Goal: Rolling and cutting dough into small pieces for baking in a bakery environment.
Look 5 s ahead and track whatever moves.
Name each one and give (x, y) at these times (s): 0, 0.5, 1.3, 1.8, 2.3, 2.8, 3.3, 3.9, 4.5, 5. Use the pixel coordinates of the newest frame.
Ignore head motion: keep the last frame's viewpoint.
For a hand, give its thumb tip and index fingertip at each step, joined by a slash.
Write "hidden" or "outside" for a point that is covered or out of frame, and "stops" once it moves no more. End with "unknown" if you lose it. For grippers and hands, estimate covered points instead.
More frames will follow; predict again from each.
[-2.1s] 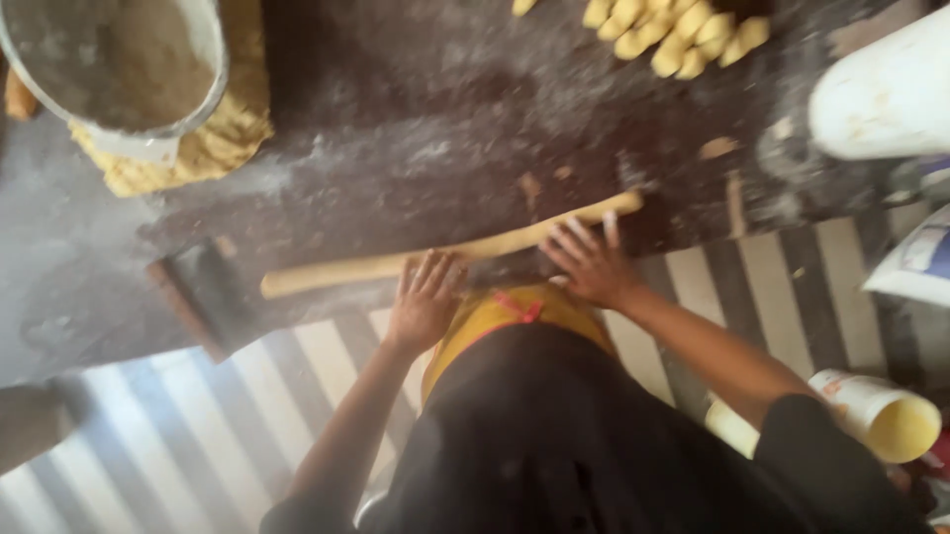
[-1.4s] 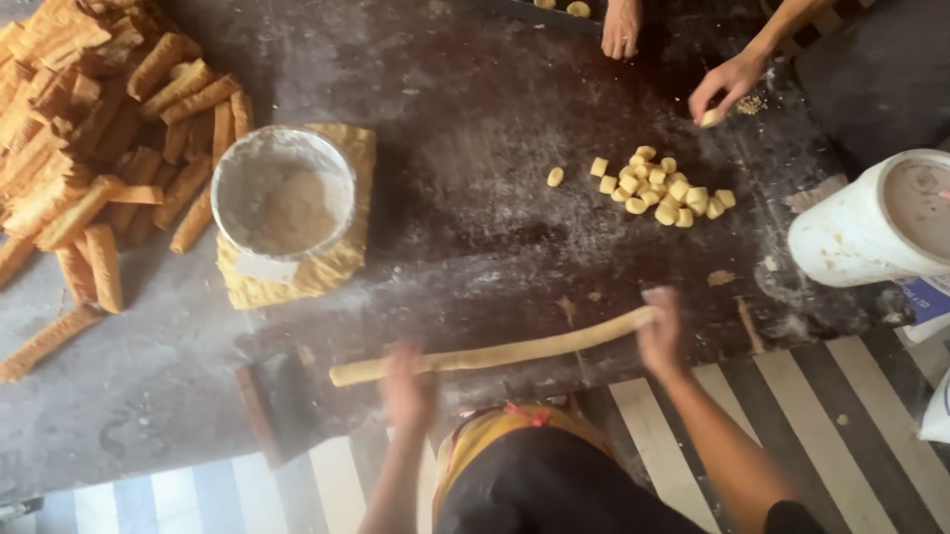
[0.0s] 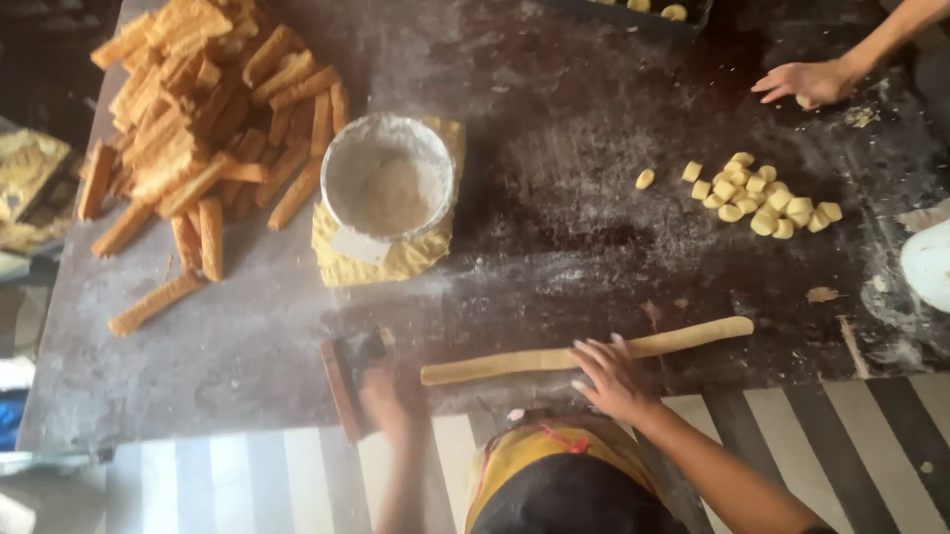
long dough rope: (586, 355) (610, 350) (547, 344) (551, 340) (539, 341) (510, 338) stops
wood-handled metal dough scraper: (358, 380) (379, 373) (680, 336) (765, 298) (746, 288) (768, 295) (741, 309) (719, 303) (736, 320) (730, 321)
handful of cut dough pieces: hidden hidden hidden hidden hidden (700, 305) (710, 306) (756, 257) (803, 206) hidden
left hand: (414, 373)/(397, 366) (365, 390)/(333, 377) (664, 337)/(636, 326) (737, 334)/(732, 283) (729, 324)/(707, 276) (742, 339)/(727, 278) (721, 345)/(698, 295) (705, 327)/(672, 289) (711, 344)/(702, 296) (698, 366)/(698, 323)
right hand: (575, 381)/(569, 346) (632, 363)/(626, 335) (724, 326)/(714, 302) (717, 326)/(712, 297) (713, 313)/(710, 298) (697, 304)/(687, 298) (713, 305)/(700, 307) (674, 320)/(668, 311) (844, 190)/(794, 194) (697, 327)/(680, 293)

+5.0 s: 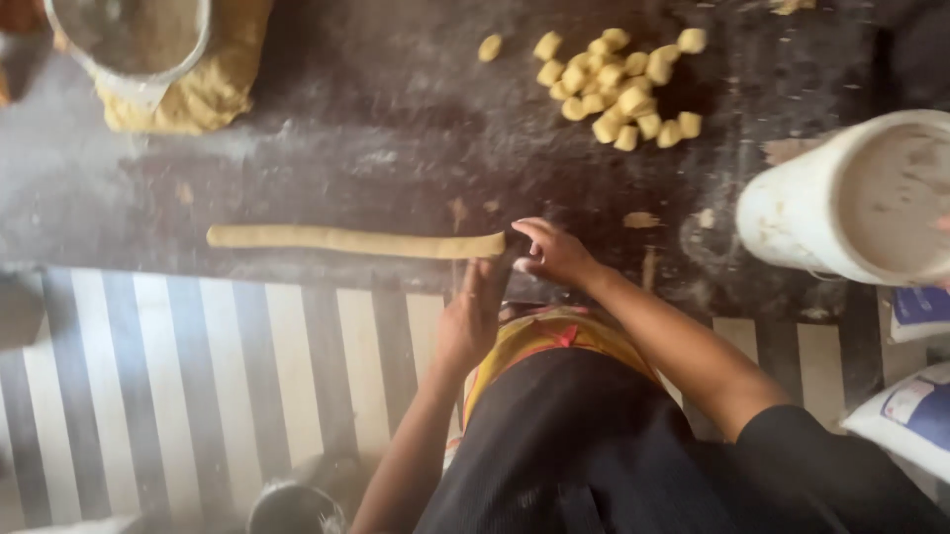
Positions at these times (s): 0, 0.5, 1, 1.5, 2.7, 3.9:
wood-handled metal dough scraper: (502, 267) (475, 254) (468, 260) (469, 249) (445, 261) (460, 235)
handful of cut dough pieces: hidden hidden (510, 246) hidden (630, 135) hidden
left hand: (487, 307)/(486, 264) (477, 287)/(461, 225) (473, 293)/(453, 235) (471, 278)/(452, 225) (456, 277)/(426, 228) (460, 255)/(440, 207)
right hand: (522, 266)/(517, 225) (491, 256)/(489, 243) (502, 255)/(501, 241) (474, 251)/(479, 244) (658, 115)/(642, 105) (468, 247)/(463, 230)

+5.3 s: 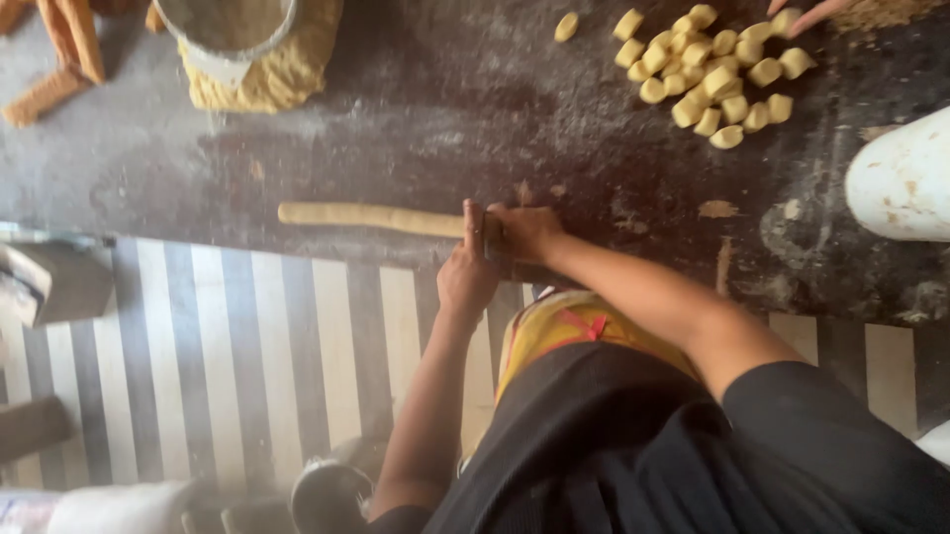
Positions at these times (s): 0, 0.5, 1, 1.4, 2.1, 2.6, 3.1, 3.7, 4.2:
wood-handled metal dough scraper: (484, 234) (488, 246) (486, 259) (496, 271) (451, 219) (439, 214) (446, 217) (425, 219) (427, 208)
handful of cut dough pieces: hidden (650, 229) (745, 96) hidden hidden hidden hidden hidden hidden
left hand: (482, 258)/(461, 202) (505, 236)/(495, 212) (497, 285)/(482, 248) (495, 284)/(492, 245) (448, 255)/(442, 191) (442, 249)/(433, 190) (446, 240)/(431, 184) (428, 256)/(415, 191) (437, 226)/(409, 179)
right hand: (485, 247)/(494, 226) (658, 208)/(629, 217) (784, 82)/(784, 53) (654, 210)/(643, 185) (478, 234)/(467, 207) (485, 217)/(485, 215) (452, 226)/(459, 205) (463, 217)/(474, 213) (478, 214)/(482, 219)

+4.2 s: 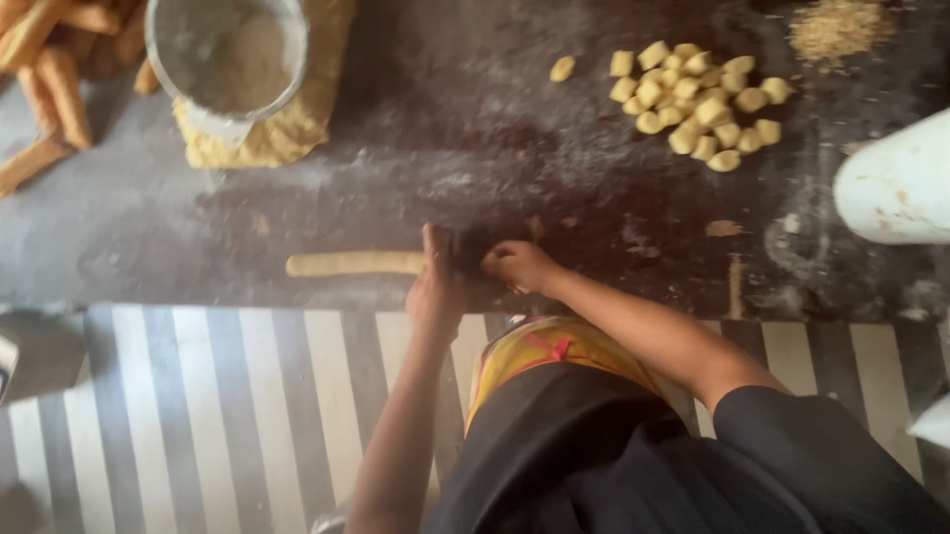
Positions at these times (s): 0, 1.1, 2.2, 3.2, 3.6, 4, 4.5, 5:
wood-handled metal dough scraper: (442, 255) (476, 285) (446, 242) (413, 258) (415, 252) (406, 254) (399, 268) (443, 274)
handful of cut dough pieces: hidden hidden hidden (479, 242) (498, 260) (515, 277) (668, 100) hidden
left hand: (453, 272)/(424, 229) (465, 317)/(477, 282) (466, 275)/(433, 218) (423, 287)/(395, 235) (421, 269)/(392, 221) (422, 267)/(389, 226) (407, 277)/(385, 241) (450, 280)/(438, 246)
right hand: (487, 257)/(490, 261) (590, 232)/(584, 223) (455, 264)/(454, 248) (471, 242)/(466, 242) (426, 254)/(433, 236) (500, 254)/(496, 267) (671, 100)/(666, 92) (566, 231)/(564, 228)

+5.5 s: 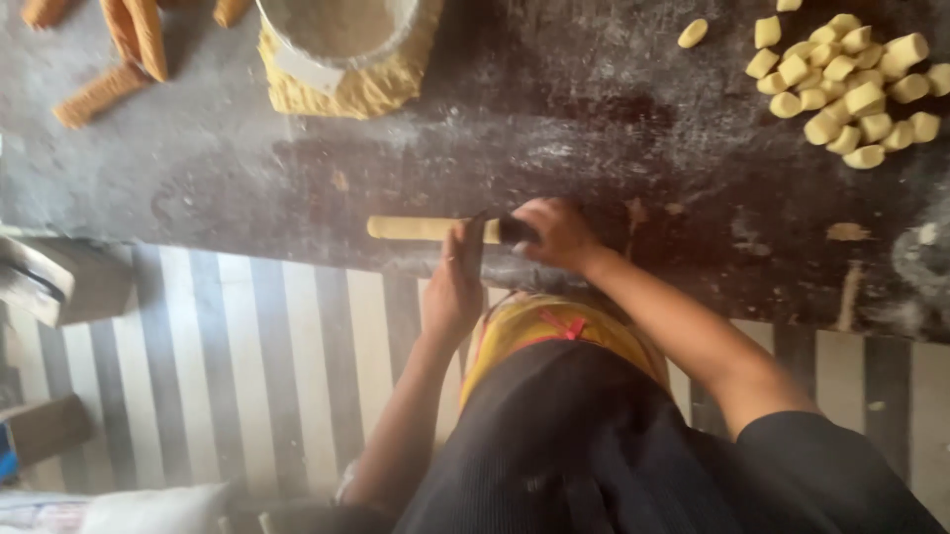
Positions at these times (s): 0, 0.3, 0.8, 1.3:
wood-handled metal dough scraper: (472, 248) (467, 220) (470, 213) (450, 227)
left hand: (472, 269)/(474, 220) (463, 250)/(456, 192) (473, 248)/(460, 188) (446, 260)/(435, 197)
right hand: (518, 243)/(518, 209) (483, 241)/(483, 213) (484, 222)/(489, 220) (461, 235)/(464, 210)

